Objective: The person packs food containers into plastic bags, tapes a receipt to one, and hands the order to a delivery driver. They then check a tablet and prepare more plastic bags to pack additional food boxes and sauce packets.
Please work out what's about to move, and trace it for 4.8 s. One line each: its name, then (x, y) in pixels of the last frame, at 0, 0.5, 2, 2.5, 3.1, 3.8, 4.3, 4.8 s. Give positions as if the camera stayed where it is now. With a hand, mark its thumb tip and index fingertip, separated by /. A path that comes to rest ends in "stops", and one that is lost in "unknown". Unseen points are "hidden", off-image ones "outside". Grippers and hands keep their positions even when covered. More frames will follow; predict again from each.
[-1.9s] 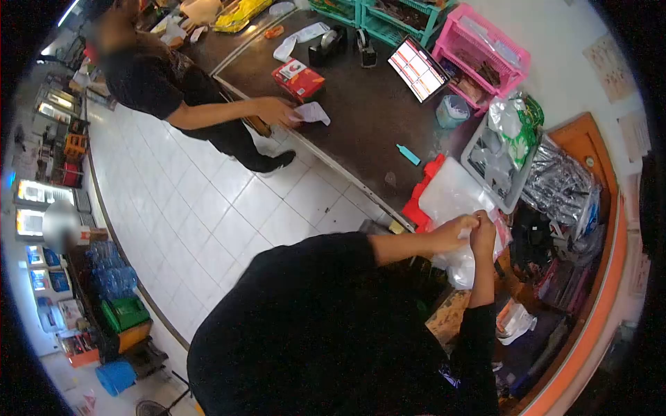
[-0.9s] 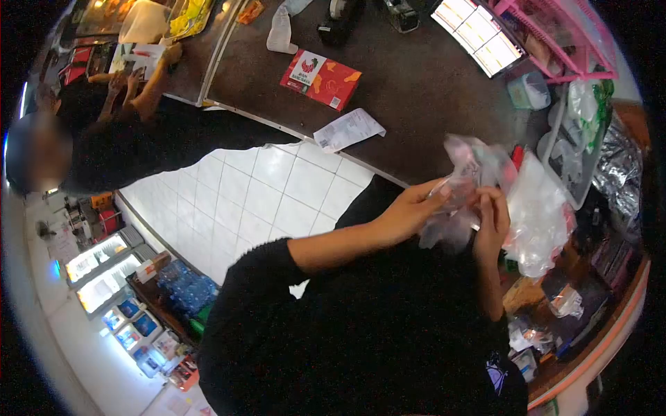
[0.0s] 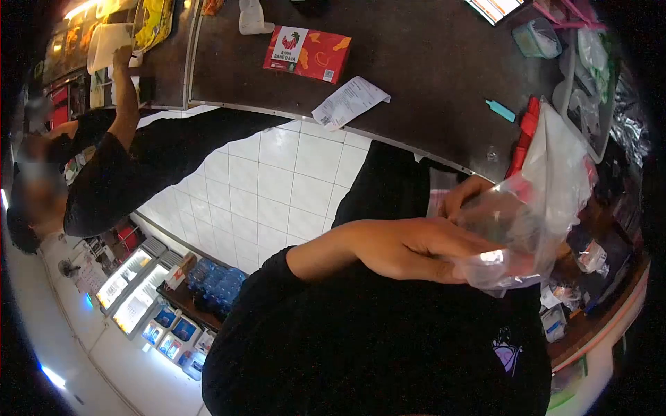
clear plastic bag: (502, 234) (460, 180) (495, 68) (548, 148) (521, 118) (506, 100) (463, 124) (459, 121)
red food box: (306, 53) (306, 53) (306, 53) (306, 53) (306, 53) (306, 53) (308, 52) (362, 36)
left hand: (454, 283)/(496, 268) (447, 176)/(475, 135) (402, 56)/(376, 30) (531, 140)/(530, 133) (436, 89)/(419, 78) (482, 92)/(478, 84) (421, 114)/(425, 109) (414, 102)/(423, 103)
right hand: (467, 193)/(457, 188) (487, 157)/(455, 151) (547, 116)/(537, 107) (543, 141)/(535, 141) (582, 129)/(581, 132) (605, 109)/(604, 94) (337, 89)/(330, 42) (366, 66)/outside

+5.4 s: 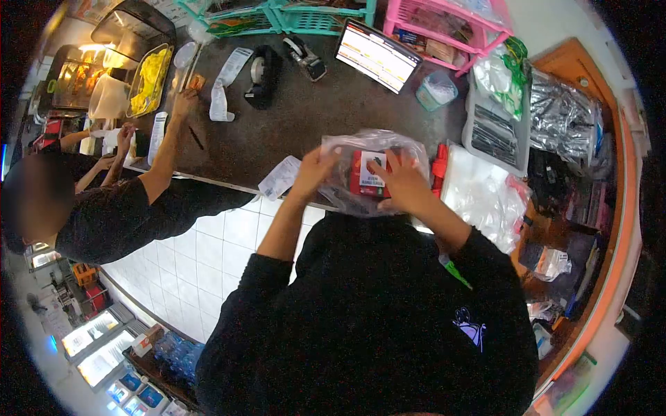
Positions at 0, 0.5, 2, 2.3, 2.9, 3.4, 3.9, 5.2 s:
clear plastic bag: (375, 172) (392, 173) (359, 120) (370, 171) (373, 179) (373, 167) (359, 157) (350, 156)
red food box: (375, 174) (396, 183) (375, 118) (380, 164) (351, 158) (348, 163) (361, 153) (363, 147)
left hand: (335, 156)/(335, 153) (392, 179)/(391, 153) (362, 123)/(360, 115) (370, 163)/(374, 152) (367, 162)/(375, 152) (366, 162)/(360, 152) (352, 158)/(354, 160) (345, 153)/(344, 151)
right hand: (390, 200)/(382, 167) (403, 162)/(403, 142) (461, 94)/(460, 88) (455, 88)/(454, 85) (377, 165)/(378, 156) (388, 144)/(389, 136) (360, 182)/(352, 169) (362, 165)/(362, 157)

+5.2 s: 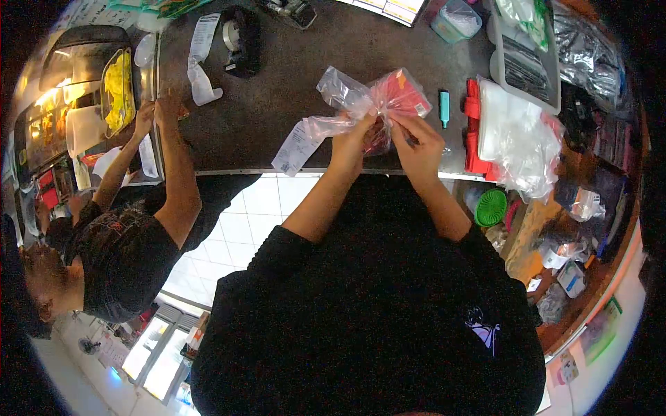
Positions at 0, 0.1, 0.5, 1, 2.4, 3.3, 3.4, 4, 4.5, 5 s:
clear plastic bag: (373, 109) (373, 109) (378, 111) (383, 102) (364, 96) stops
red food box: (395, 104) (396, 104) (399, 106) (396, 106) (366, 101) stops
white paper receipt: (297, 149) (297, 149) (297, 149) (297, 149) (252, 82) (319, 155) (348, 163) (382, 140) (382, 128) (377, 124)
left hand: (371, 112)/(367, 108) (371, 113)/(367, 108) (379, 120)/(372, 107) (366, 113)/(360, 99) (235, 81)/(244, 70) (308, 181)/(321, 149) (328, 192)/(351, 157) (355, 154)/(351, 146) (331, 150)/(330, 147) outside
right hand: (396, 124)/(394, 115) (396, 124)/(394, 115) (394, 115)/(391, 106) (382, 140)/(384, 136) (245, 46)/(257, 56) (323, 117)/(336, 109) (390, 132)/(396, 123) (419, 128)/(428, 123) (419, 97)/(424, 68) (407, 49)/(410, 26)

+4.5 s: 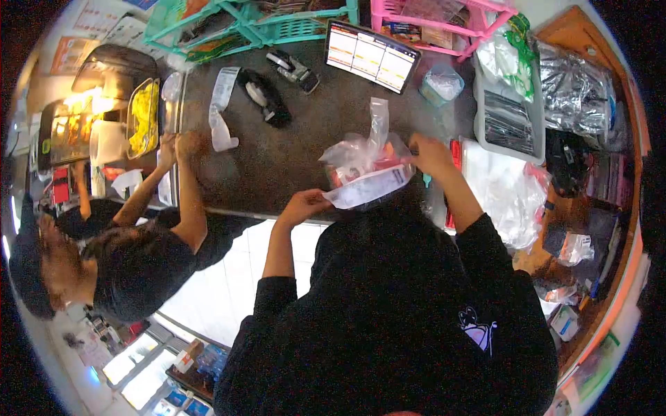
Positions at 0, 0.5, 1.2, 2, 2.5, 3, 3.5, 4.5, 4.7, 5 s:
left hand: (326, 204)/(326, 201) (320, 55)/(313, 44) (340, 75)/(322, 58) (305, 199)/(304, 190) (309, 202)/(310, 193) (304, 197)/(304, 188) (319, 200)/(320, 193) (279, 212)/(260, 183) (278, 214)/(261, 188) (280, 207)/(262, 191)
right hand: (403, 160)/(410, 134) (397, 116)/(401, 94) (407, 74)/(427, 79) (390, 112)/(383, 96) (369, 99)/(352, 83) (367, 99)/(353, 84) (364, 97)/(355, 83) (371, 105)/(372, 102) (383, 119)/(381, 114) (386, 121)/(380, 112)

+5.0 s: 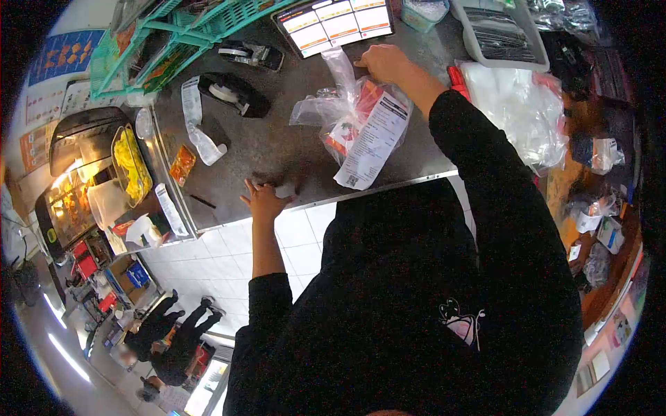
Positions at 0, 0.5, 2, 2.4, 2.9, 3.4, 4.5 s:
left hand: (292, 198)/(268, 188) (289, 197)/(269, 189) (286, 188)/(273, 192) (287, 186)/(268, 188) (288, 175)/(267, 167) (318, 85)/(304, 54) (324, 85)/(312, 50)
right hand: (371, 70)/(360, 62) (350, 49)/(331, 41) (423, 85)/(423, 75) (423, 86)/(423, 74) (426, 89)/(425, 76) (438, 126)/(440, 96) (436, 127)/(432, 91)

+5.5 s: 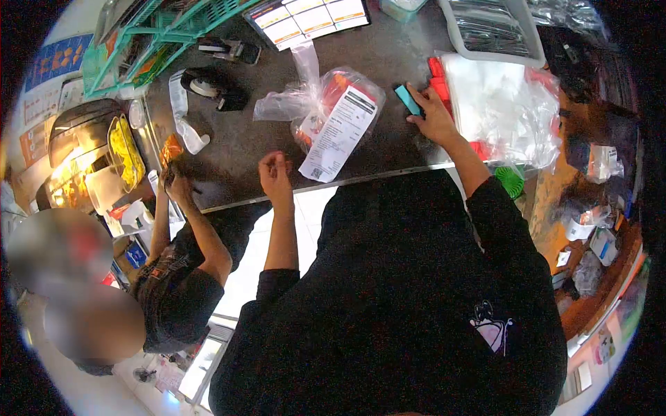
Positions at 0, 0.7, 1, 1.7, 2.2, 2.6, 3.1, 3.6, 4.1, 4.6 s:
clear plastic bag: (326, 109) (326, 109) (326, 109) (326, 109) (326, 109) (331, 109) (331, 111) (492, 172) (588, 211) (601, 223)
red food box: (331, 114) (331, 114) (331, 114) (331, 114) (331, 114) (336, 114) (335, 117) (483, 156) (584, 210) (599, 226)
white paper receipt: (338, 134) (338, 134) (338, 134) (338, 134) (338, 134) (340, 132) (339, 132) (460, 167) (567, 218) (599, 239)
left hand: (274, 155)/(280, 157) (216, 121)/(232, 109) (210, 117)/(230, 104) (231, 107)/(236, 104) (261, 158)/(265, 148) (291, 128)/(295, 123) (292, 124)/(280, 108) (493, 192)/(512, 180) (582, 253)/(594, 238) (531, 144)/(538, 116)
right hand: (411, 120)/(409, 85) (213, 103)/(224, 96) (210, 102)/(222, 107) (259, 143)/(271, 146) (329, 194)/(343, 195) (338, 156)/(347, 155) (372, 163)/(384, 156) (495, 204)/(507, 182) (595, 202)/(597, 196) (572, 187)/(575, 179)

